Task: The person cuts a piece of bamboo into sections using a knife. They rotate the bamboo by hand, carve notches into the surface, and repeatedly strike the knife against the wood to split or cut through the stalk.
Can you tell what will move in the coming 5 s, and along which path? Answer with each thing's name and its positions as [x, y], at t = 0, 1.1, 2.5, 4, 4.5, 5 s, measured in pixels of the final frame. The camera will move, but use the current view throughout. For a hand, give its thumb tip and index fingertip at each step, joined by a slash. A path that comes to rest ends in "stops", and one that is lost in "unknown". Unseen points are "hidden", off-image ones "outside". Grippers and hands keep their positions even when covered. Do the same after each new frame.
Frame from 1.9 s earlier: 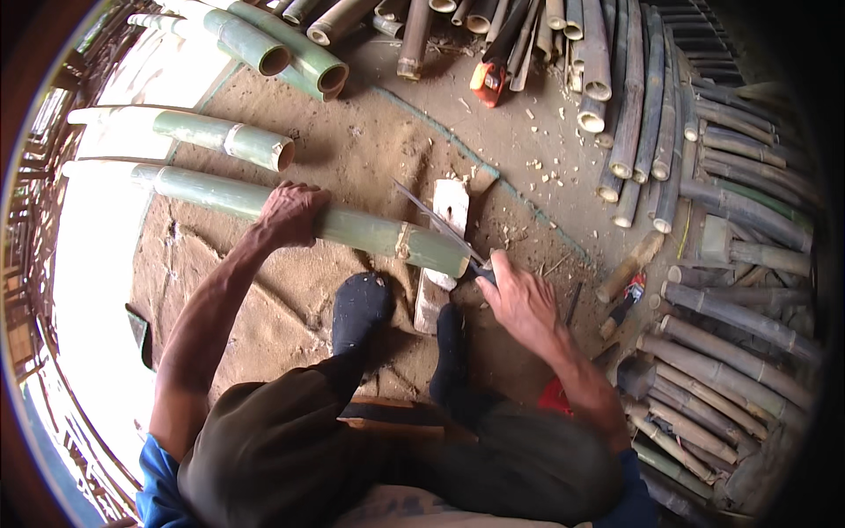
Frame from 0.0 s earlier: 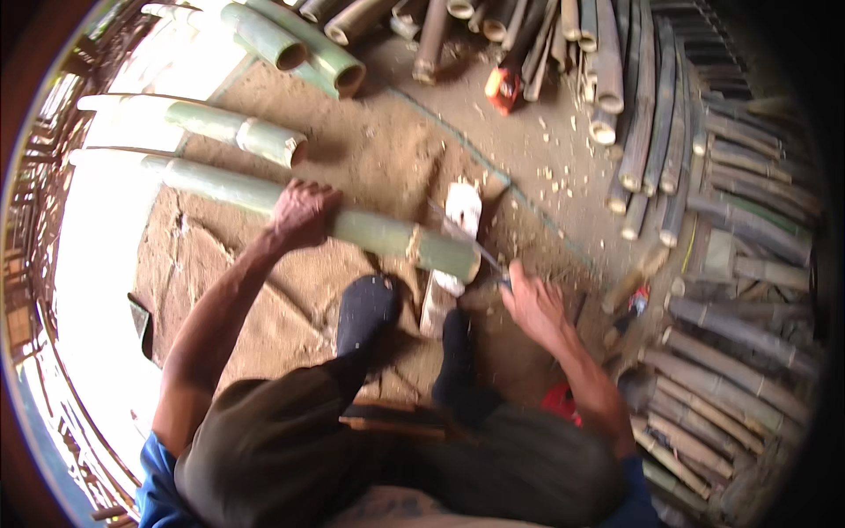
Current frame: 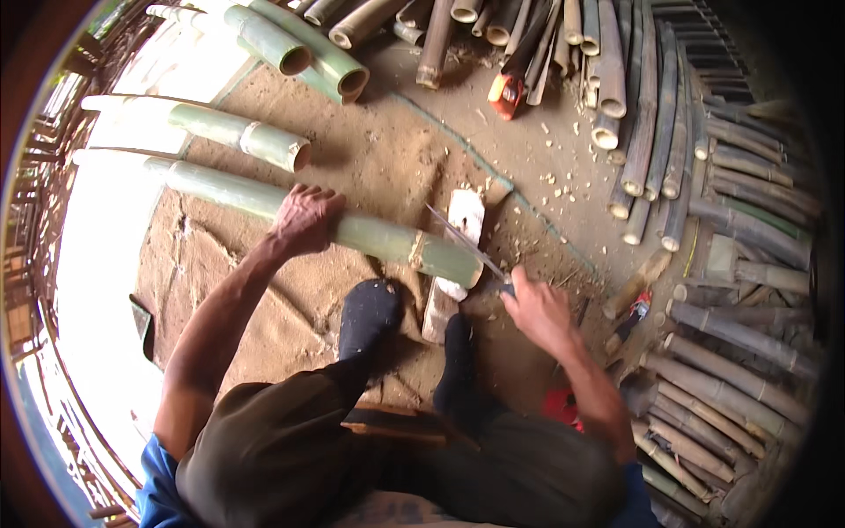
long knife with dark handle: [478, 252] [485, 246] [492, 259] [514, 286] stops
green bamboo pole with pale node: [277, 205] [284, 209] [280, 215] [254, 218] [241, 216] [207, 169]
left hand: [329, 221]/[336, 209] [330, 241]/[347, 216] [334, 239]/[345, 208] [208, 205]/[211, 213] [228, 192]/[233, 197] [311, 199]/[312, 197]
right hand: [503, 286]/[517, 275] [501, 291]/[517, 283] [513, 301]/[526, 288] [518, 294]/[538, 271] [458, 298]/[479, 258] [391, 286]/[413, 242]

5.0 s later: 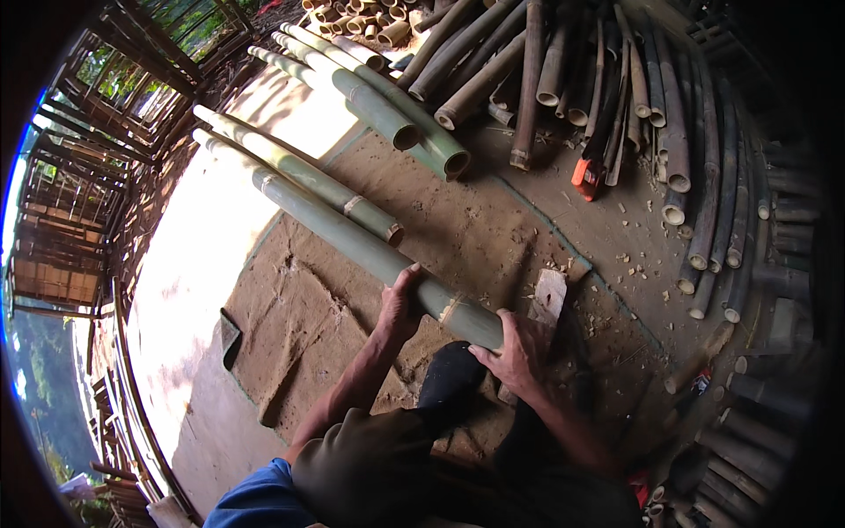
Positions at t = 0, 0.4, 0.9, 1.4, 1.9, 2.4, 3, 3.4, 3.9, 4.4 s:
green bamboo pole with pale node: [327, 226] [290, 190] [283, 192] stops
grey-green bamboo pole with dark node: [347, 86] [347, 86] [347, 86] [347, 86] [347, 87] [351, 111] [416, 166] [420, 200] [357, 282] [384, 276]
left hand: [412, 264]/[411, 262] [337, 231]/[309, 223] [427, 246]/[422, 201] [392, 224]/[399, 196] [399, 115]/[391, 135] [402, 179]/[418, 173] [427, 250]/[439, 256] [419, 188]/[430, 193] [330, 252]/[339, 252] [371, 280]/[362, 241]
right hand: [475, 349]/[498, 313] [507, 377]/[517, 349] [509, 377]/[517, 351] [513, 387]/[518, 363] [519, 392]/[527, 374] [538, 360]/[539, 344] [558, 415]/[553, 365] [557, 432]/[584, 383] [537, 375]/[552, 337] [566, 345]/[584, 329]

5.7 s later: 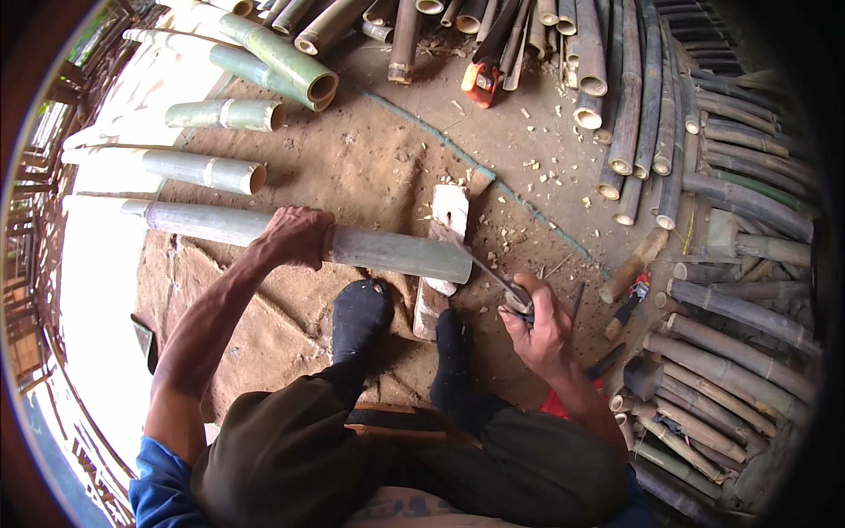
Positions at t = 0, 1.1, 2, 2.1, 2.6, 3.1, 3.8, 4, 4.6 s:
long knife with dark handle: [488, 271] [457, 243] [469, 229] [498, 241] [488, 231] [479, 249] [462, 228] [469, 247] [469, 221]
left hand: [313, 260]/[323, 235] [315, 248]/[321, 230] [319, 247]/[321, 232] [320, 245]/[322, 231] [323, 243]/[329, 220] [308, 259]/[315, 234] [309, 256]/[317, 230] [310, 254]/[318, 225] [314, 245]/[316, 222]
right hand: [499, 299]/[516, 282] [493, 299]/[505, 279] [495, 288]/[508, 272] [501, 287]/[515, 273] [513, 283]/[526, 268] [500, 280]/[510, 267] [483, 287]/[500, 268] [497, 284]/[508, 270] [493, 285]/[508, 269]

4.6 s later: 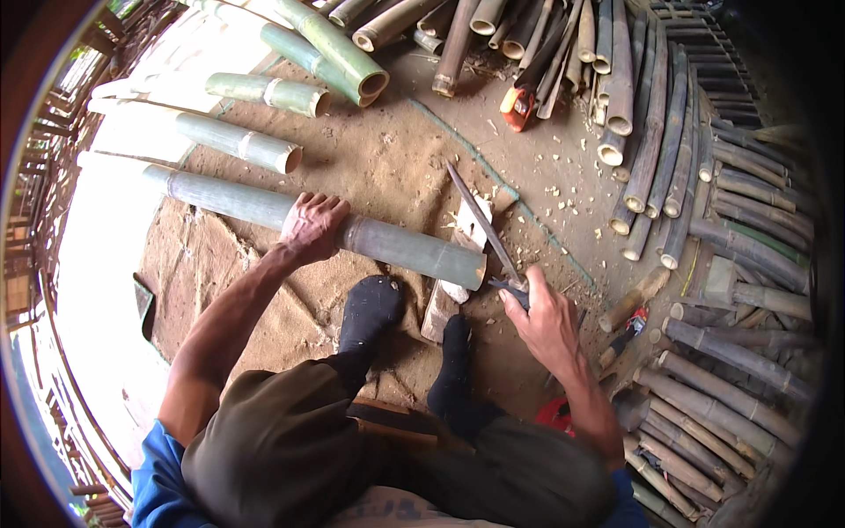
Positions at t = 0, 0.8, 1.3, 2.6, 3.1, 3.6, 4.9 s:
long knife with dark handle: [492, 236] [494, 249] [520, 221] [484, 214] [507, 246] [498, 221] [489, 216]
grey-green bamboo pole with dark node: [280, 213] [282, 213] [282, 204] [284, 194] stops
left hand: [335, 237]/[342, 214] [337, 244]/[347, 218] [337, 226]/[347, 203] [346, 210]/[351, 190] [348, 209]/[352, 190] [346, 215]/[355, 196] [341, 233]/[349, 209]
right hand: [508, 299]/[523, 285] [512, 297]/[528, 288] [520, 285]/[540, 271] [502, 274]/[523, 260] [515, 276]/[527, 268] [514, 280]/[535, 267] [510, 284]/[528, 272]

